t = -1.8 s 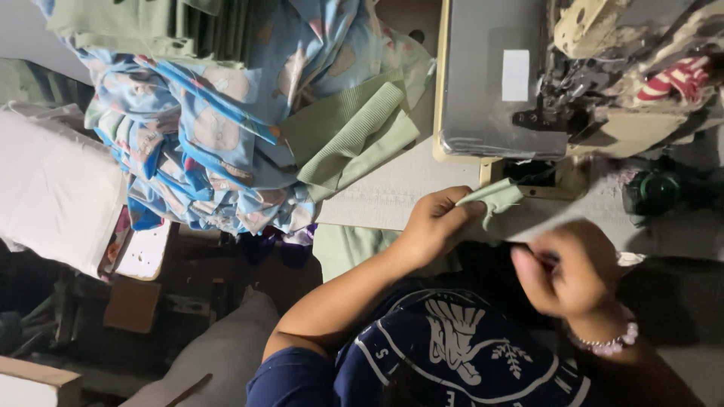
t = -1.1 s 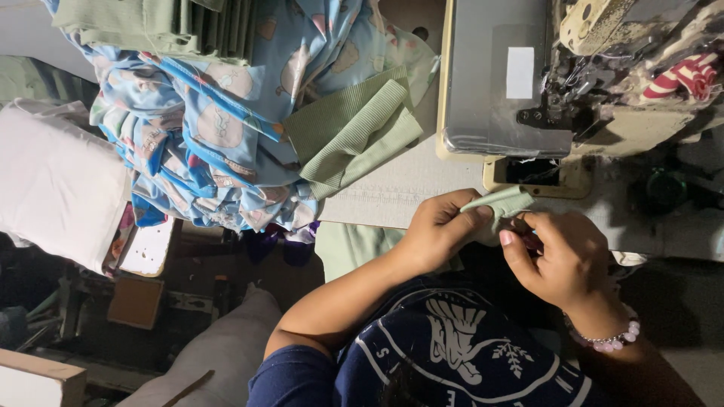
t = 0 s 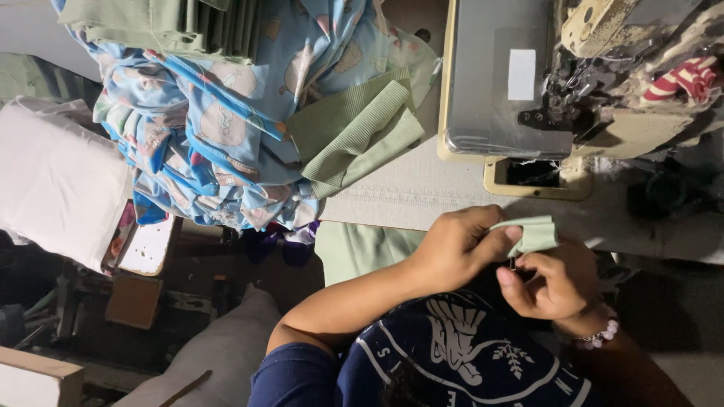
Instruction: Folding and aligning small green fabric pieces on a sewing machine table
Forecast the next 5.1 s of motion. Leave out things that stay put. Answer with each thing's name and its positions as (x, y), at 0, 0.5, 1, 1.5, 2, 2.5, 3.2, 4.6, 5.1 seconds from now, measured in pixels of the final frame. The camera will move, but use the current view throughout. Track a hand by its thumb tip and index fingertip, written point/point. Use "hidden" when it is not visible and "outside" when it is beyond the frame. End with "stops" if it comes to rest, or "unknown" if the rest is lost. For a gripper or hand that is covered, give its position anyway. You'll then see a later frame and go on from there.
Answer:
light green ribbed fabric piece: (529, 234) (519, 216) (505, 245) (462, 266) (513, 258) (515, 244) (485, 251) (481, 258) (478, 260)
small thread snips: (516, 265) (554, 265) (518, 308) (499, 316) (574, 258) (568, 259) (546, 255) (520, 267) (518, 272)
left hand: (512, 233)/(506, 238) (511, 229)/(503, 231) (496, 250)/(491, 244) (468, 239)/(441, 256) (488, 289)/(484, 284) (310, 371)/(307, 373) (333, 328)/(330, 329) (487, 255)/(488, 231) (484, 256)/(485, 229)
right hand: (501, 269)/(522, 257) (518, 258)/(530, 243) (496, 290)/(492, 290) (504, 297)/(496, 303) (544, 234)/(554, 238) (545, 242)/(554, 263) (516, 244)/(528, 269) (514, 272)/(521, 260) (507, 274)/(518, 262)

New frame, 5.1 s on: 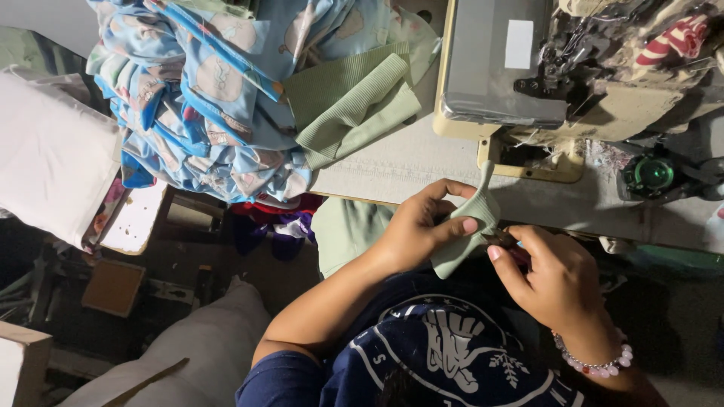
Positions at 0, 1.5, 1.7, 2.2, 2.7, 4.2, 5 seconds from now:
light green ribbed fabric piece: (468, 230) (470, 243) (469, 240) (470, 243) (473, 241) (474, 252) (487, 259)
small thread snips: (508, 245) (551, 233) (515, 240) (522, 250) (533, 252) (506, 265) (512, 284)
left hand: (475, 224)/(476, 199) (479, 236)/(481, 196) (485, 236)/(479, 189) (482, 244)/(482, 191) (479, 242)/(479, 191) (490, 232)/(491, 194) (499, 240)/(499, 210)
right hand: (497, 247)/(508, 236) (523, 221)/(522, 220) (483, 248)/(489, 226) (491, 253)/(499, 227) (508, 252)/(520, 231) (490, 263)/(501, 256) (487, 288)/(502, 273)

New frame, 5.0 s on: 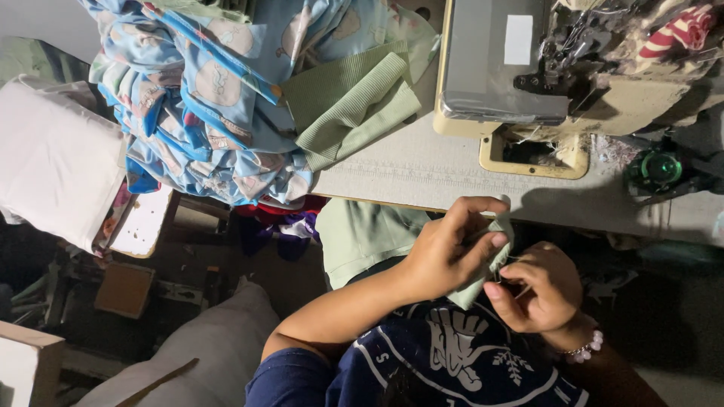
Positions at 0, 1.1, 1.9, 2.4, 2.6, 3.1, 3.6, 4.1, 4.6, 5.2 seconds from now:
light green ribbed fabric piece: (489, 258) (469, 239) (462, 251) (457, 227) (471, 225) (405, 257) (367, 239) (386, 240) stops
light green ribbed fabric piece: (352, 103) (352, 103) (352, 103) (352, 103) (352, 103) (352, 103) (352, 103) (362, 105) (498, 275) (510, 248)
small thread snips: (515, 283) (522, 244) (547, 228) (552, 232) (519, 246) (469, 233) (433, 256) (482, 258) (547, 267) (604, 249)
left hand: (500, 239)/(500, 209) (473, 212)/(465, 184) (483, 241)/(494, 197) (468, 239)/(462, 188) (461, 220)/(458, 188) (339, 233)/(344, 222) (358, 219)/(354, 201) (372, 137)/(368, 131) (478, 259)/(479, 247) (489, 266)/(486, 265)
right hand: (490, 287)/(505, 272) (494, 247)/(488, 254) (532, 233)/(519, 169) (500, 229)/(516, 224) (481, 240)/(485, 235) (459, 244)/(457, 233) (423, 270)/(435, 259) (463, 260)/(462, 238) (501, 271)/(509, 244) (559, 241)/(569, 216)

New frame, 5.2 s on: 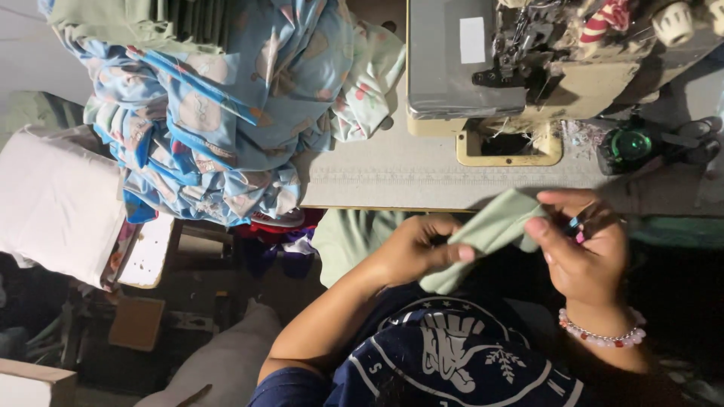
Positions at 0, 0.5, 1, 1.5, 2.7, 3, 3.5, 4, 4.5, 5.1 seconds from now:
light green ribbed fabric piece: (486, 235) (465, 224) (460, 220) (459, 219) (460, 222) (465, 224) (464, 227) (462, 226) stops
small thread snips: (578, 227) (497, 250) (493, 247) (491, 248) (523, 227) (504, 232) stops
left hand: (471, 255)/(469, 255) (465, 227)/(465, 206) (464, 227)/(461, 205) (463, 226)/(459, 205) (463, 218)/(458, 231) (462, 217)/(455, 233) (466, 217)/(464, 230) (472, 225)/(466, 233) (464, 219)/(457, 234) (466, 215)/(458, 229)
right hand: (535, 224)/(543, 199) (485, 252)/(492, 242) (482, 249)/(489, 241) (480, 252)/(488, 243) (498, 240)/(516, 204) (494, 235)/(504, 223) (491, 232)/(501, 223) (490, 233)/(501, 225) (487, 239)/(494, 229) (492, 232)/(497, 223)

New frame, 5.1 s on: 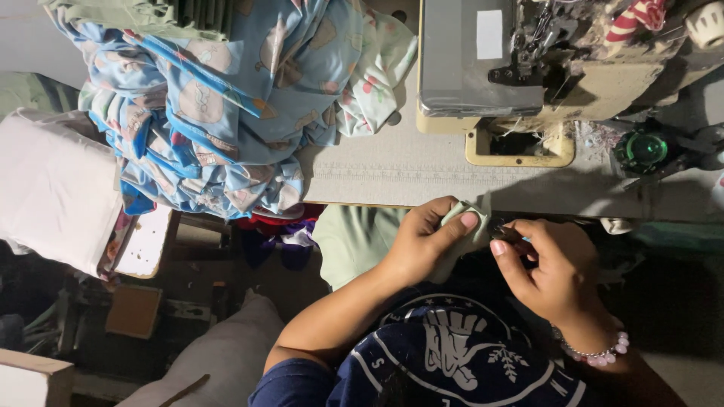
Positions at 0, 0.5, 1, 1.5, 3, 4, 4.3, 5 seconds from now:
light green ribbed fabric piece: (466, 228) (468, 230) (468, 230) (473, 249) (473, 228) (470, 229) (470, 226) (470, 222)
small thread snips: (509, 237) (506, 238) (504, 237) (534, 294) (508, 235) stops
right hand: (500, 237)/(506, 227) (496, 240)/(506, 230) (494, 242)/(506, 231) (508, 281)/(519, 279) (494, 230)/(507, 217) (496, 238)/(507, 231) (495, 238)/(506, 231) (493, 233)/(504, 225)

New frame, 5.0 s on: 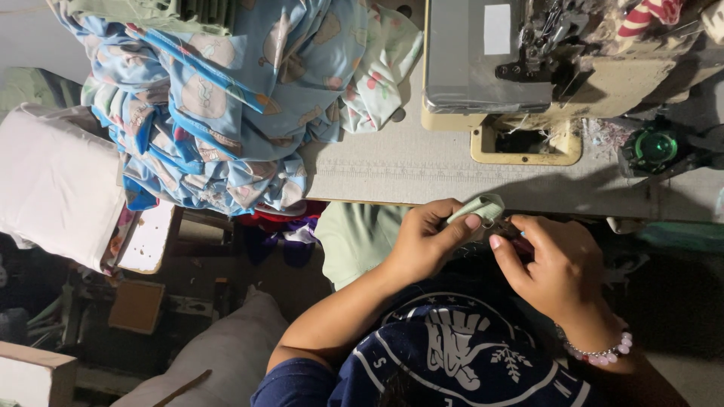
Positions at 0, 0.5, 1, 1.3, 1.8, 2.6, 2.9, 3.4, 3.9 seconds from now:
light green ribbed fabric piece: (475, 219) (475, 251) (471, 216) (472, 215) (475, 227) (477, 239) (487, 234) (490, 235) (497, 240)
small thread snips: (511, 235) (518, 262) (516, 242) (520, 238) (522, 253) (521, 274) (532, 274) hidden hidden
left hand: (478, 218)/(471, 233) (491, 235)/(481, 248) (476, 215)/(469, 224) (481, 218)/(470, 230) (486, 223)/(482, 236) (493, 225)/(471, 237) (496, 221)/(474, 235) (488, 259)/(498, 228) (489, 244)/(488, 248)
right hand: (498, 231)/(509, 223) (495, 259)/(502, 250) (494, 235)/(500, 222) (496, 228)/(496, 216) (499, 254)/(490, 264) (508, 251)/(526, 257) (530, 237)/(527, 248) (520, 226)/(520, 229) (500, 226)/(495, 236)

